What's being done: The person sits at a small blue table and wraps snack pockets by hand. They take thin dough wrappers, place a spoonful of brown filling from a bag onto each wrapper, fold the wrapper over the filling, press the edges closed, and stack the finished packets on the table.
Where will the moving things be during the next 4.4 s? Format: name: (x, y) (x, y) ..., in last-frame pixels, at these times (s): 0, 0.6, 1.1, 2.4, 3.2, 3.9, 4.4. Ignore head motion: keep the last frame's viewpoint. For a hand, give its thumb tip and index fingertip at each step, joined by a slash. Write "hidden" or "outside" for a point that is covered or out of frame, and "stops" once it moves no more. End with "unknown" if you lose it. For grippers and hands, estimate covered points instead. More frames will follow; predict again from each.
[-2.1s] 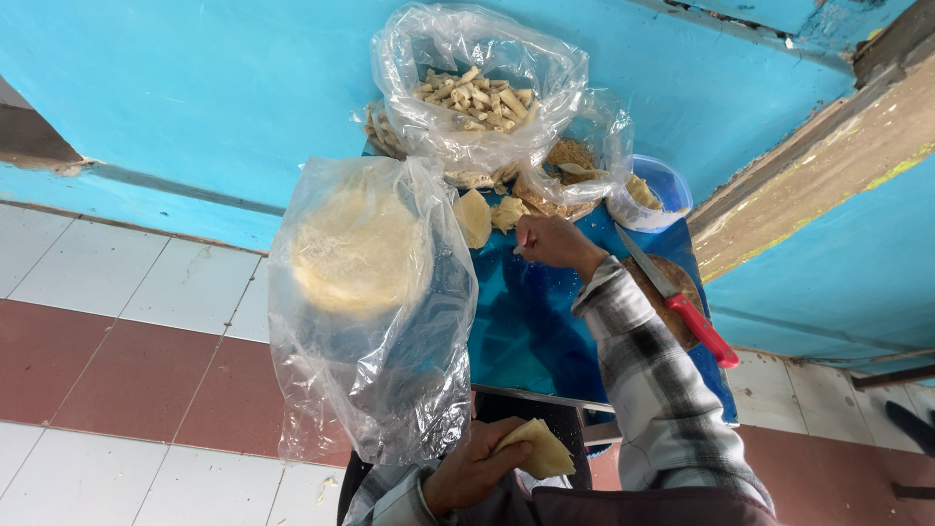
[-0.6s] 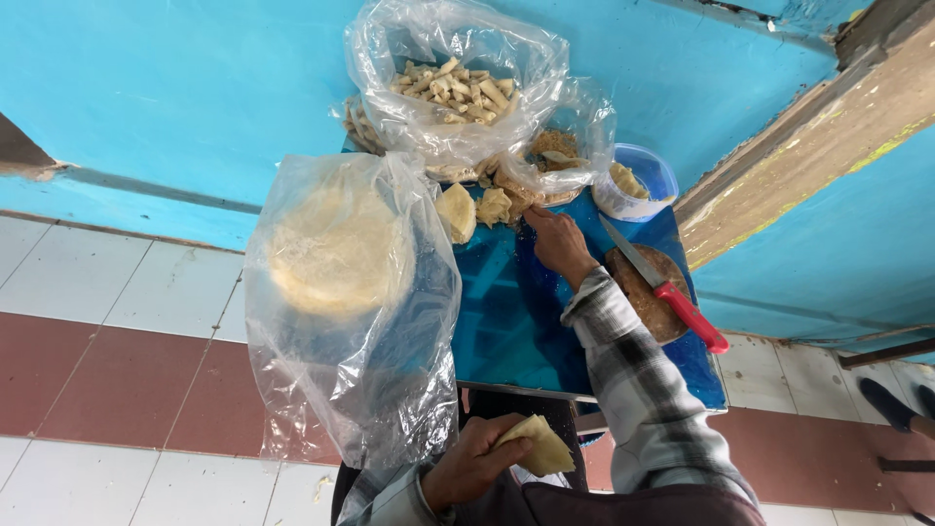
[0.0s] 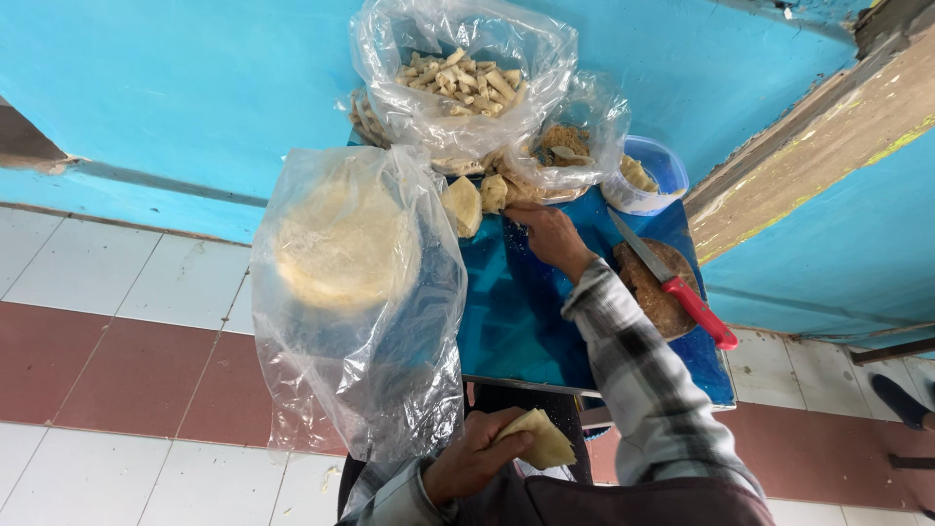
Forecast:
left hand: (529, 436)/(530, 440) (526, 438)/(529, 444) (523, 436)/(528, 441) (525, 436)/(536, 440) (524, 443)/(533, 442) (530, 442)/(541, 440) (539, 447)/(549, 453)
right hand: (535, 228)/(507, 214) (552, 246)/(526, 244) (565, 248)/(539, 240) (560, 304)/(600, 262) (525, 237)/(562, 212) (540, 238)/(565, 207) (538, 322)/(592, 285)

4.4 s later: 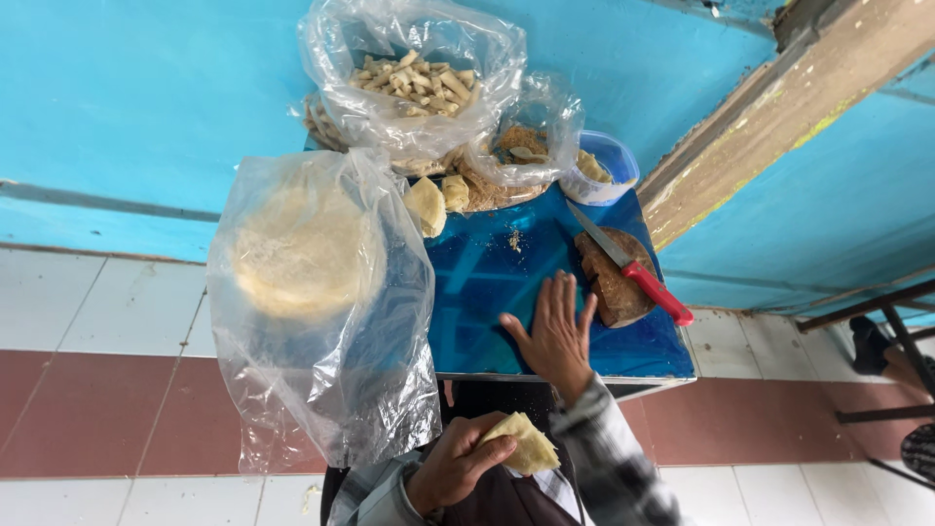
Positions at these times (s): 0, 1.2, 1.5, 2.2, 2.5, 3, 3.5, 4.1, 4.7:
stack of small dough wrappers: (523, 444) (517, 440) (514, 437) (523, 415) (517, 388) (492, 228) (496, 262) (486, 268) (467, 243)
left hand: (510, 439)/(521, 444) (505, 434)/(518, 435) (506, 432)/(516, 433) (509, 408)/(524, 403) (502, 379)/(525, 375) (486, 228)/(487, 219) (482, 243)/(491, 248) (475, 240)/(474, 247) (457, 235)/(450, 227)
right hand: (503, 318)/(552, 278) (456, 247)/(484, 211) (528, 219)/(520, 206) (534, 234)/(520, 229) (544, 294)/(532, 287) (521, 210)/(518, 211) (506, 292)/(504, 264) (496, 274)/(495, 269) (543, 243)/(537, 229)

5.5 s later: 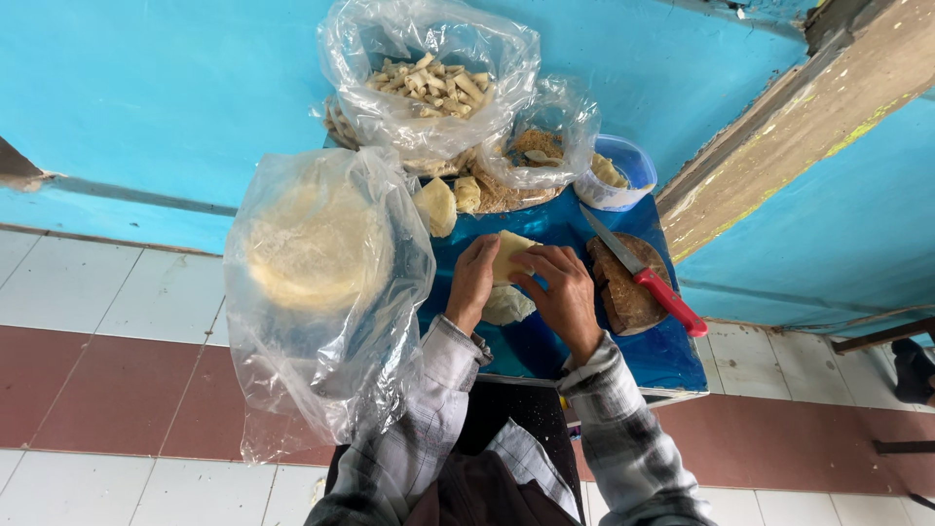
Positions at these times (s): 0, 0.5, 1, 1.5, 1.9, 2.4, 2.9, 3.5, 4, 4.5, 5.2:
stack of small dough wrappers: (510, 256) (488, 244) (489, 319) (488, 325) (486, 322) (493, 286) (492, 300) (466, 274) stops
torn dough wrapper piece: hidden hidden (490, 295) (522, 243) hidden hidden hidden hidden hidden hidden hidden
thin dough wrapper: hidden hidden hidden hidden hidden hidden hidden (561, 283) (511, 306) (503, 306) (510, 309)
left hand: (491, 238)/(504, 245) (476, 236)/(477, 231) (478, 315)/(478, 309) (472, 312)/(470, 310) (473, 312)/(472, 311) (473, 267)/(485, 271) (481, 280)/(492, 277) (454, 283)/(435, 259) (446, 315)/(452, 284) (451, 305)/(449, 275) (449, 307)/(457, 275)
right hand: (514, 279)/(518, 260) (496, 307)/(496, 299) (496, 291)/(495, 285) (532, 229)/(529, 232) (481, 179)/(467, 162) (496, 314)/(498, 291) (506, 303)/(505, 296) (583, 279)/(579, 275) (513, 328)/(508, 317) (509, 312)/(505, 305) (501, 340)/(499, 320)

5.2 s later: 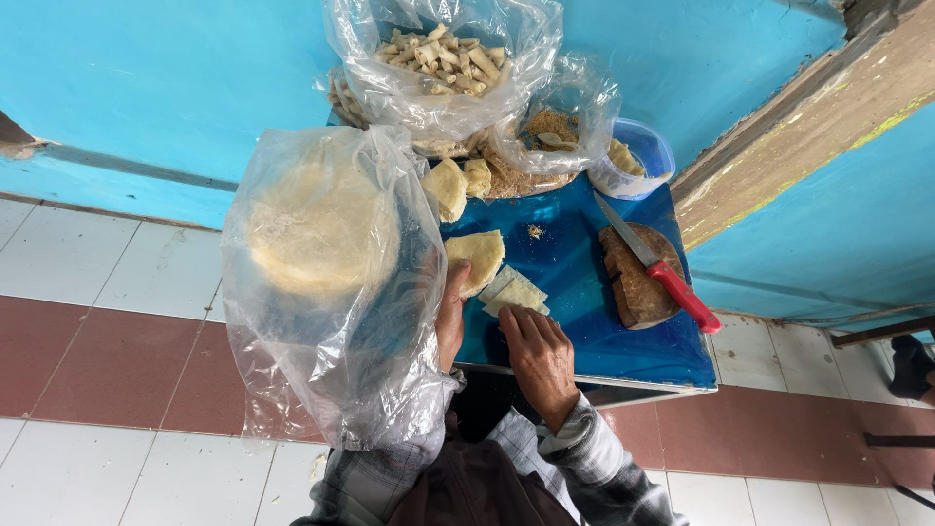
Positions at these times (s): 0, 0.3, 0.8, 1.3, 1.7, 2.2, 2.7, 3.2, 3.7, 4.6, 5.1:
stack of small dough wrappers: (475, 260) (474, 260) (501, 283) (504, 291) (505, 293) (509, 290) (482, 262) (481, 264) (507, 282) (511, 298) (510, 303)
thin dough wrapper: hidden hidden hidden hidden hidden (541, 268) (506, 305) (516, 308) (516, 324) stops
left hand: (454, 295)/(465, 263) (456, 299)/(463, 270) (479, 266)/(491, 257) (492, 271)/(505, 260) (498, 273)/(509, 263) (503, 286)/(504, 259) (469, 265)/(459, 243) (470, 266)/(462, 245) (489, 269)/(497, 252) (505, 279)/(512, 263) (512, 296)/(514, 262)
right hand: (506, 329)/(506, 309) (501, 333)/(500, 313) (501, 307)/(500, 290) (513, 301)/(512, 291) (514, 313)/(515, 295) (564, 266)/(555, 266) (525, 309)/(525, 301) (517, 337)/(513, 320) (521, 329)/(525, 314) (517, 307)/(521, 297) (528, 295)/(531, 281)

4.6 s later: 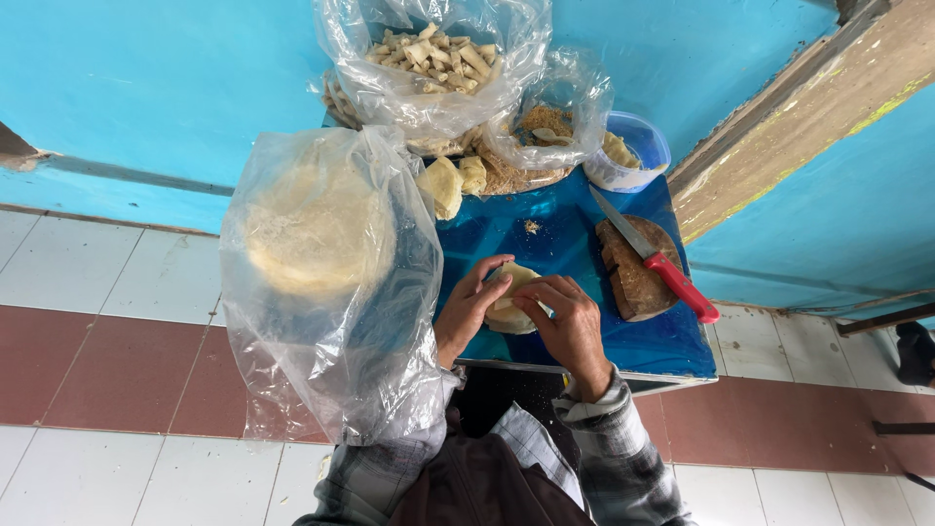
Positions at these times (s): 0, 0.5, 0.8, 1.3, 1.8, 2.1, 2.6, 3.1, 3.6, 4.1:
stack of small dough wrappers: (510, 294) (509, 299) (503, 276) (486, 264) (486, 265) (497, 272) (512, 288) (510, 294) (518, 296) (515, 302)
thin dough wrapper: hidden (513, 280) (561, 278) (514, 310) (517, 308) (513, 328) stops
left hand: (504, 276)/(510, 260) (511, 292)/(512, 258) (493, 268)/(489, 243) (474, 258)/(466, 241) (475, 258)/(467, 240) (477, 260)/(480, 240) (492, 268)/(507, 254) (495, 271)/(509, 256) (516, 291)/(516, 259) (514, 307)/(519, 261)
right hand: (515, 302)/(519, 293) (526, 290)/(530, 277) (580, 278)/(574, 273) (529, 317)/(531, 308) (516, 336)/(518, 319) (510, 330)/(522, 310) (513, 310)/(514, 295) (509, 326)/(516, 302) (514, 321)/(521, 296) (533, 298)/(536, 291)

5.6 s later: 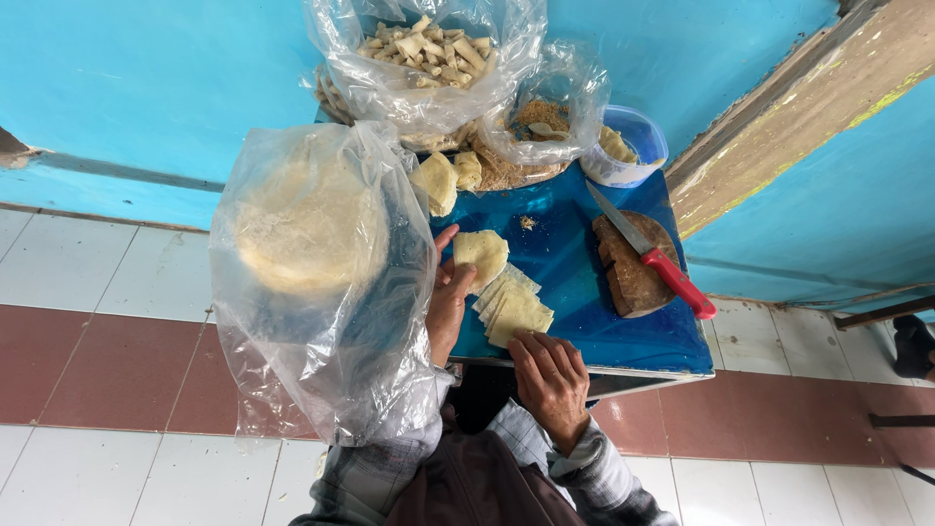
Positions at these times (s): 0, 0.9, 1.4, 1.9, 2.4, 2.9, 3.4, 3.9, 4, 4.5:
stack of small dough wrappers: (481, 257) (499, 265) (452, 190) (443, 194) (440, 180) stops
left hand: (473, 270)/(455, 229) (493, 283)/(468, 227) (506, 303)/(507, 271) (501, 301)/(508, 274) (518, 345)/(518, 333) (521, 372)/(516, 347) (522, 367)/(521, 348) (525, 377)/(520, 361) (527, 378)/(522, 362) (532, 382)/(526, 365)
right hand: (518, 353)/(513, 339) (499, 260)/(494, 234) (454, 183)/(455, 168) (438, 184)/(432, 173) (580, 170)/(581, 145) (595, 187)/(603, 180) (602, 210)/(586, 178) (550, 322)/(506, 304) (547, 307)/(502, 290) (592, 190)/(572, 164)

